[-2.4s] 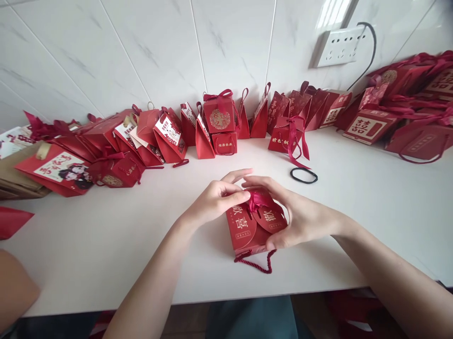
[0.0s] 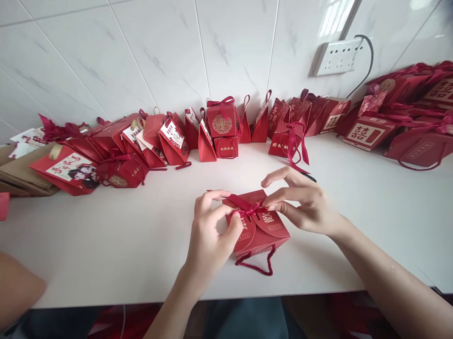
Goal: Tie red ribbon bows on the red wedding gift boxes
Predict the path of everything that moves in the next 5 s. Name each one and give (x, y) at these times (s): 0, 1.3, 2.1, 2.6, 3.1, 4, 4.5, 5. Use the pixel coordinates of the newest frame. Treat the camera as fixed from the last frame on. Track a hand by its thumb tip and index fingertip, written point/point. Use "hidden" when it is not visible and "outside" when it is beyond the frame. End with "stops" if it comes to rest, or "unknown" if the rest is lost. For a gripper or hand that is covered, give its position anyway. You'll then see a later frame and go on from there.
red gift box with gold characters and ribbon: (256, 224) (253, 226) (254, 227) (254, 227) (257, 231) (261, 242) (252, 236) (262, 214)
left hand: (232, 213)/(237, 222) (230, 212)/(220, 231) (231, 213)/(220, 230) (229, 199)/(232, 198) (253, 189)/(249, 197) (244, 205)/(250, 212) (242, 199)/(252, 193) (225, 195)/(234, 196)
right hand: (270, 202)/(266, 212) (265, 214)/(285, 219) (274, 216)/(287, 218) (272, 193)/(278, 206) (261, 181)/(268, 189) (274, 176)/(273, 187) (289, 254)/(250, 186) (277, 209)/(266, 163)

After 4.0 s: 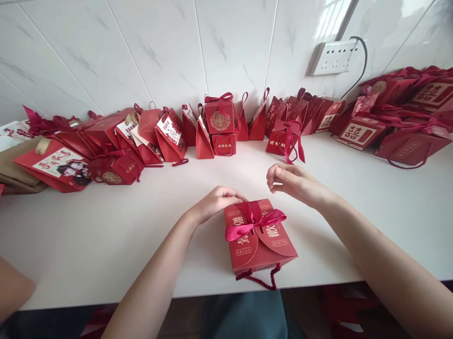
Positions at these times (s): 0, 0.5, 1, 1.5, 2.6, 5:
red gift box with gold characters and ribbon: (259, 237) (250, 231) (260, 210) (262, 206) (253, 176) outside
left hand: (242, 202)/(248, 208) (240, 195)/(250, 190) (222, 191)/(232, 193) (246, 193)/(235, 220) (216, 185)/(221, 192) unknown
right hand: (272, 172)/(271, 183) (287, 248)/(248, 182) (275, 204)/(264, 160) (284, 229)/(263, 165) (258, 195)/(263, 157) outside

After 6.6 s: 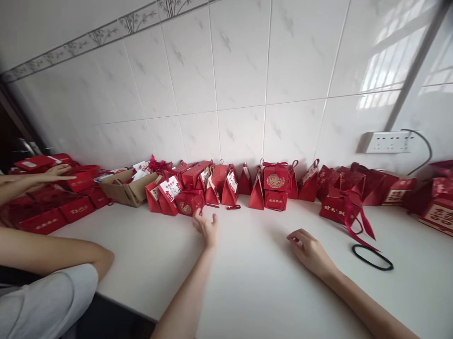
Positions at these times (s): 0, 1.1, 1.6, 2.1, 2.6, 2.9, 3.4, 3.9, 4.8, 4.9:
red gift box with round gold emblem and ribbon: (190, 202) (209, 213) (301, 254) (301, 253) (304, 250) (305, 250) (311, 252) (303, 250) (302, 239) (304, 238)
left hand: (214, 215)/(202, 208) (211, 222)/(196, 213) (294, 280)/(273, 247) (276, 225)/(276, 227) (284, 229)/(281, 237) (287, 233)/(277, 244) (290, 238)/(275, 248) (276, 223)/(271, 247) (302, 246)/(303, 265) (296, 242)/(294, 260)
right hand: (292, 240)/(288, 243) (295, 241)/(291, 245) (323, 220)/(310, 229) (322, 219)/(316, 234) (315, 232)/(322, 240) (316, 223)/(322, 239) (328, 239)/(346, 272) (326, 264)/(339, 287) (322, 260)/(333, 279) (323, 258)/(335, 276)

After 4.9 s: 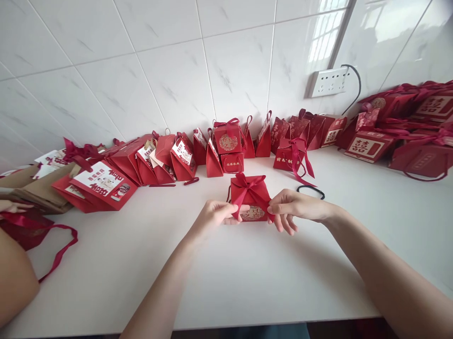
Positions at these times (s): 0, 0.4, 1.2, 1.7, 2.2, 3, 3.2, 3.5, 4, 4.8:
red gift box with round gold emblem and ribbon: (250, 199) (247, 211) (246, 217) (245, 218) (249, 228) (262, 237) (262, 237) (258, 235) stops
left hand: (241, 207)/(240, 225) (211, 193)/(204, 208) (162, 194)/(161, 202) (219, 192)/(223, 188) (234, 207)/(223, 213) (229, 250)/(215, 251) (231, 243)/(229, 246) (234, 230)/(224, 239) (232, 220)/(219, 234) (236, 227)/(228, 238)
right hand: (266, 213)/(276, 226) (287, 195)/(296, 207) (350, 161)/(363, 185) (274, 176)/(285, 191) (259, 210)/(277, 210) (288, 227)/(311, 228) (280, 226)/(314, 230) (273, 225)/(295, 234) (274, 216)/(291, 227) (276, 219)/(288, 228)

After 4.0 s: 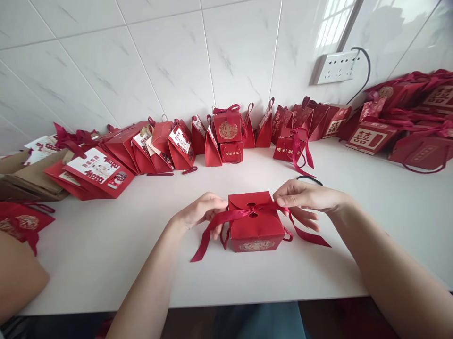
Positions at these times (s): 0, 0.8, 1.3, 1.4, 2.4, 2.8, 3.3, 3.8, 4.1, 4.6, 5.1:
left hand: (230, 207)/(217, 221) (235, 214)/(225, 225) (231, 221)/(228, 232) (231, 221)/(227, 233) (232, 204)/(222, 219) (240, 219)/(227, 231) (241, 213)/(232, 211) (235, 204)/(232, 207) (252, 193)/(246, 200) (242, 194)/(240, 195) (245, 209)/(250, 212)
right hand: (273, 203)/(289, 215) (275, 207)/(286, 216) (279, 215)/(289, 222) (279, 215)/(291, 221) (248, 195)/(251, 206) (248, 199)/(245, 208) (243, 201)/(245, 199) (244, 200)/(242, 197) (247, 203)/(241, 205) (243, 203)/(244, 205) (246, 198)/(245, 203)

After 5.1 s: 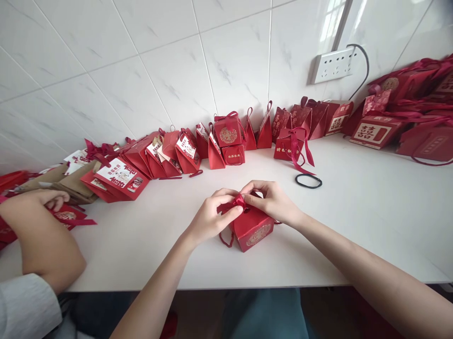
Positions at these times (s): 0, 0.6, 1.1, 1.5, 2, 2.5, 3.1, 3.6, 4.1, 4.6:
red gift box with round gold emblem and ribbon: (250, 223) (250, 223) (250, 223) (250, 223) (251, 223) (253, 224) (255, 225) (250, 216) (250, 214) (247, 212)
left hand: (240, 205)/(245, 208) (236, 200)/(234, 200) (234, 204)/(232, 202) (233, 206)/(237, 200) (233, 204)/(237, 206) (246, 204)/(239, 207) (243, 197)/(236, 206) (237, 186)/(228, 197) (233, 192)/(226, 203) (231, 201)/(225, 210)
right hand: (241, 195)/(241, 200) (241, 197)/(239, 200) (242, 198)/(240, 203) (241, 199)/(239, 203) (241, 200)/(240, 196) (243, 198)/(242, 194) (244, 196)/(244, 199) (245, 201)/(244, 198) (252, 188)/(249, 193) (261, 189)/(257, 197)

